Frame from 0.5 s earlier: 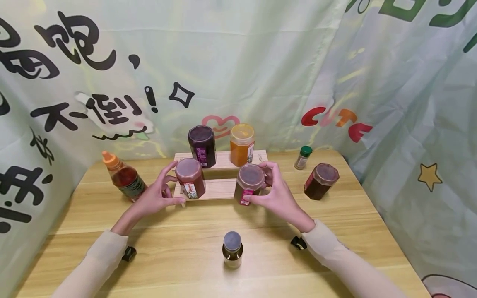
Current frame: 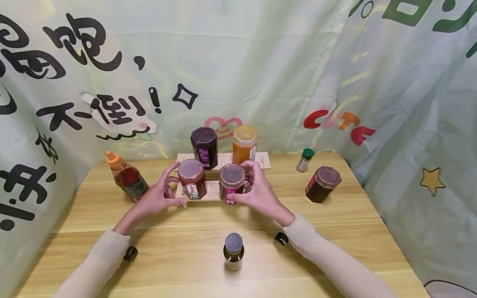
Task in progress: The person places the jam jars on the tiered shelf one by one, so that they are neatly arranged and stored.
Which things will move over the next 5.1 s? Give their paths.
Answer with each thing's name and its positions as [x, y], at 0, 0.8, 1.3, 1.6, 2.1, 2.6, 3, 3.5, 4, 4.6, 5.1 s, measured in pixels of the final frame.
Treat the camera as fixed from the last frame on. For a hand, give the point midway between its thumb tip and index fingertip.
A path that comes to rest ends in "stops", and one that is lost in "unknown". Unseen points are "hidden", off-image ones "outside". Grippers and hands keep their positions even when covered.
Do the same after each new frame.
dark red jam jar with pink label: [323, 185] [323, 185] [323, 185] [323, 185] [323, 185] [323, 185] [323, 185] [323, 185] [323, 183] [319, 182] [303, 181]
right hand: [239, 182] [237, 184] [239, 183] [244, 183] [275, 179] [309, 179] [335, 181] [339, 181] [331, 181] [326, 178] [309, 177]

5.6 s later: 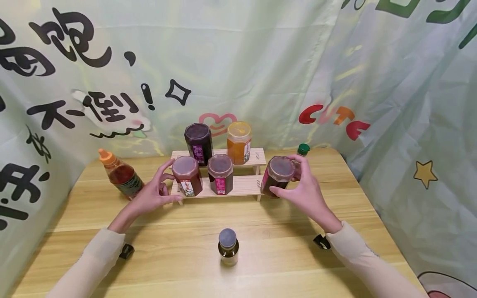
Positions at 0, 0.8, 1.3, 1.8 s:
dark red jam jar with pink label: [277, 176] [259, 176] [257, 174] [256, 173]
right hand: [284, 173] [264, 175] [261, 171] [261, 171]

